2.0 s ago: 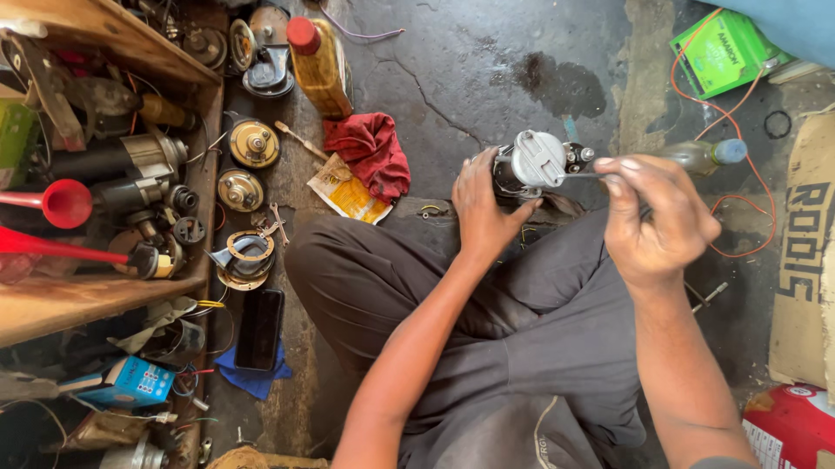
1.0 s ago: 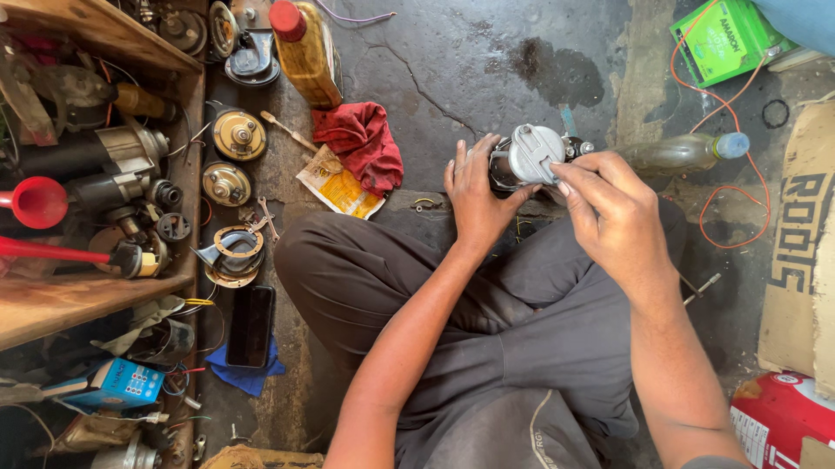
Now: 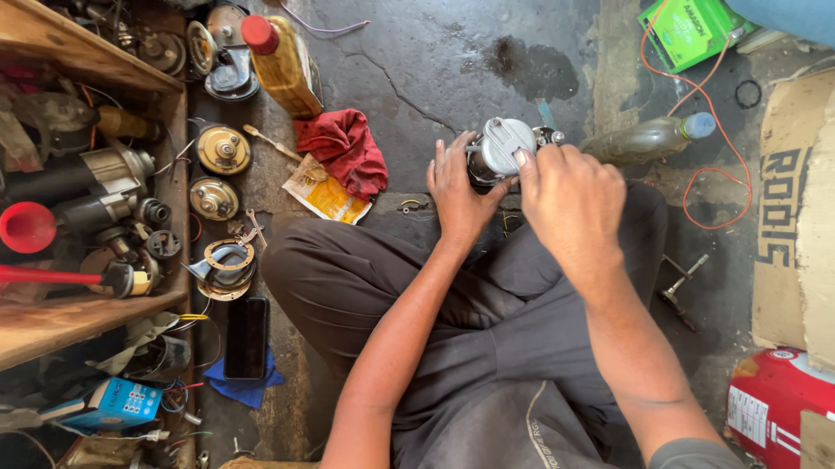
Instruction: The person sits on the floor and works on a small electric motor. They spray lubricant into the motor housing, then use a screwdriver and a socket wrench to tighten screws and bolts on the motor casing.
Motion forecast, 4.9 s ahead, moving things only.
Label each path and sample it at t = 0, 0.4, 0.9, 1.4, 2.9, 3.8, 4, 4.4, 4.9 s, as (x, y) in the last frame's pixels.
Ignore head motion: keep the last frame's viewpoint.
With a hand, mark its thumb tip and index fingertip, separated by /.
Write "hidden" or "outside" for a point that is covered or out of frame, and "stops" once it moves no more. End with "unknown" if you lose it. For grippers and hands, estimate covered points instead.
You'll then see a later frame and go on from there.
ratchet socket wrench with red-grey handle: (669, 294) (669, 294) (669, 294) (732, 260) (573, 287) (588, 129) (550, 81) (518, 93) (518, 79)
left hand: (513, 180)/(468, 134) (513, 182)/(469, 134) (502, 194)/(454, 143) (552, 270)/(546, 237) (554, 282)/(538, 295) (522, 145)/(535, 129) (511, 108)/(527, 94) (501, 121)/(511, 104) (513, 122)/(509, 104)
right hand: (524, 161)/(545, 167) (526, 161)/(544, 171) (673, 311)/(705, 289) (740, 298)/(723, 286) (583, 297)/(583, 263) (606, 149)/(611, 100) (563, 111)/(563, 58) (560, 116)/(523, 67) (571, 110)/(553, 60)

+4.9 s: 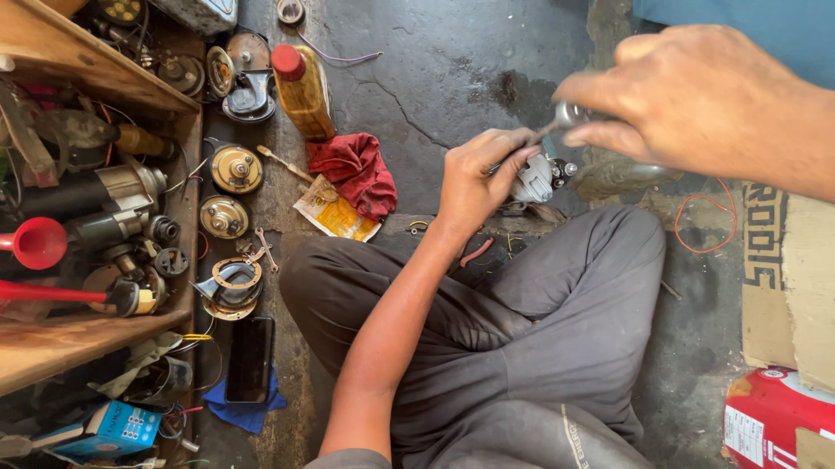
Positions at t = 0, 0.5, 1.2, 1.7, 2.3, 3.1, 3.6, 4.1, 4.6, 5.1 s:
ratchet socket wrench with red-grey handle: (569, 113) (566, 126) (562, 112) (567, 123) (570, 117) (572, 112) (568, 135) (563, 79) (565, 131) (556, 69)
right hand: (592, 141)/(574, 96) (608, 142)/(569, 99) (597, 145)/(575, 102) (593, 149)/(580, 107) (594, 154)/(580, 104) (589, 149)/(576, 106) (601, 150)/(567, 113) (606, 142)/(563, 115) (589, 157)/(595, 117) (600, 147)/(569, 111)

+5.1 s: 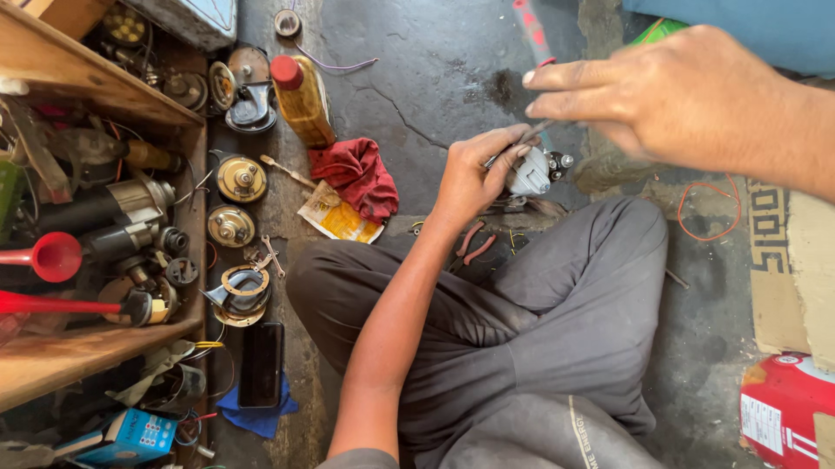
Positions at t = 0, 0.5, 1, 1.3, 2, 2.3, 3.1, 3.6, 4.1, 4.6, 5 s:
ratchet socket wrench with red-grey handle: (544, 63) (556, 111) (568, 121) (563, 111) (554, 118) (555, 119) (549, 89) (528, 60) (583, 111) (572, 106) (576, 108)
right hand: (590, 134)/(558, 101) (576, 137)/(561, 102) (551, 144)/(543, 103) (564, 147)/(598, 101) (581, 132)/(560, 98) (562, 146)/(540, 84) (582, 131)/(542, 105) (575, 122)/(534, 85) (573, 148)/(598, 101) (583, 133)/(572, 93) (582, 142)/(590, 97)

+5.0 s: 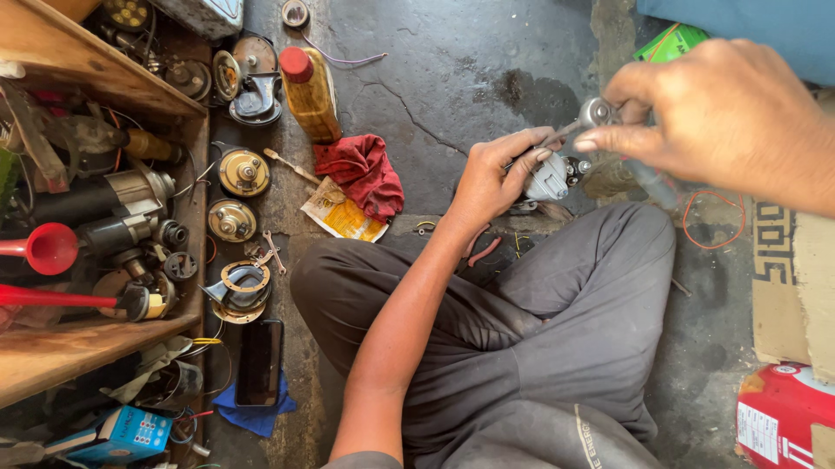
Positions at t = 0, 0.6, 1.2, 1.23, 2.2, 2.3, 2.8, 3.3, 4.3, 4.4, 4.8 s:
ratchet socket wrench with red-grey handle: (598, 113) (602, 105) (597, 110) (595, 114) (600, 107) (597, 121) (593, 68) (604, 104) (573, 126) (577, 110) (569, 59)
right hand: (606, 149)/(616, 103) (601, 141)/(603, 99) (600, 149)/(603, 107) (600, 150)/(609, 109) (608, 145)/(606, 105) (603, 152)/(613, 110) (602, 139)/(581, 101) (603, 143)/(619, 97) (593, 143)/(567, 101) (602, 132)/(567, 89) (597, 136)/(577, 96)

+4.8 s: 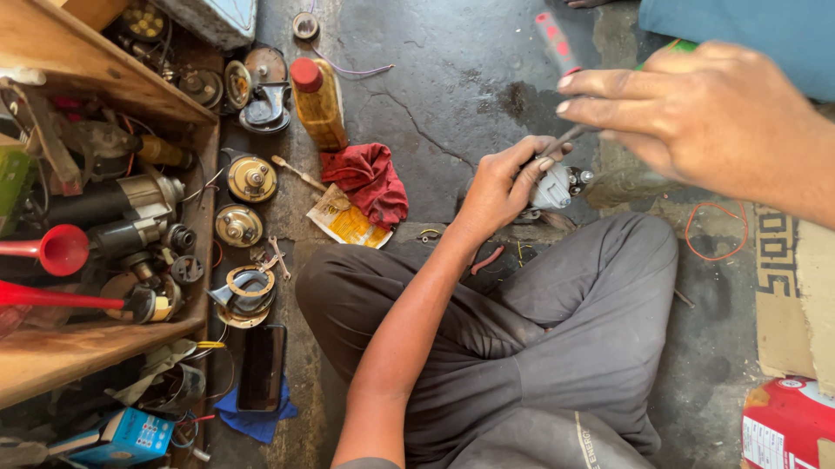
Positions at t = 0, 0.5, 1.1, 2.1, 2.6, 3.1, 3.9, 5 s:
ratchet socket wrench with red-grey handle: (571, 72) (603, 120) (594, 120) (590, 122) (593, 137) (594, 122) (592, 114) (597, 121)
left hand: (549, 160)/(559, 143) (548, 160)/(558, 141) (551, 160)/(546, 144) stops
right hand: (598, 146)/(579, 108) (605, 153)/(595, 95) (607, 151)/(599, 108) (600, 157)/(592, 112) (596, 156)/(581, 119) (599, 157)/(606, 118) (602, 145)/(591, 101) (592, 156)/(591, 111)

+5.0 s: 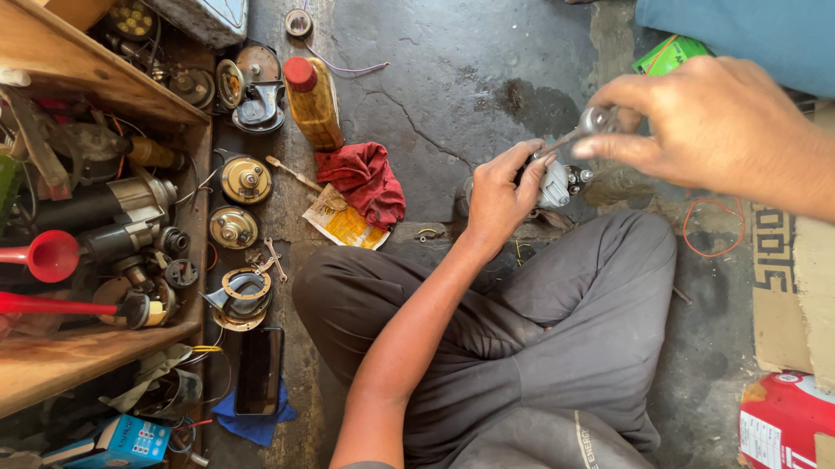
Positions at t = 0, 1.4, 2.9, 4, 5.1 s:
ratchet socket wrench with red-grey handle: (598, 120) (593, 121) (656, 175) (638, 184) (633, 177)
left hand: (546, 157)/(539, 143) (561, 212)/(546, 152) (579, 210)/(567, 193) (590, 206)/(574, 187) (589, 212)/(578, 184)
right hand: (593, 156)/(591, 110) (600, 154)/(602, 107) (666, 207)/(649, 154) (650, 216)/(644, 165) (658, 198)/(629, 154)

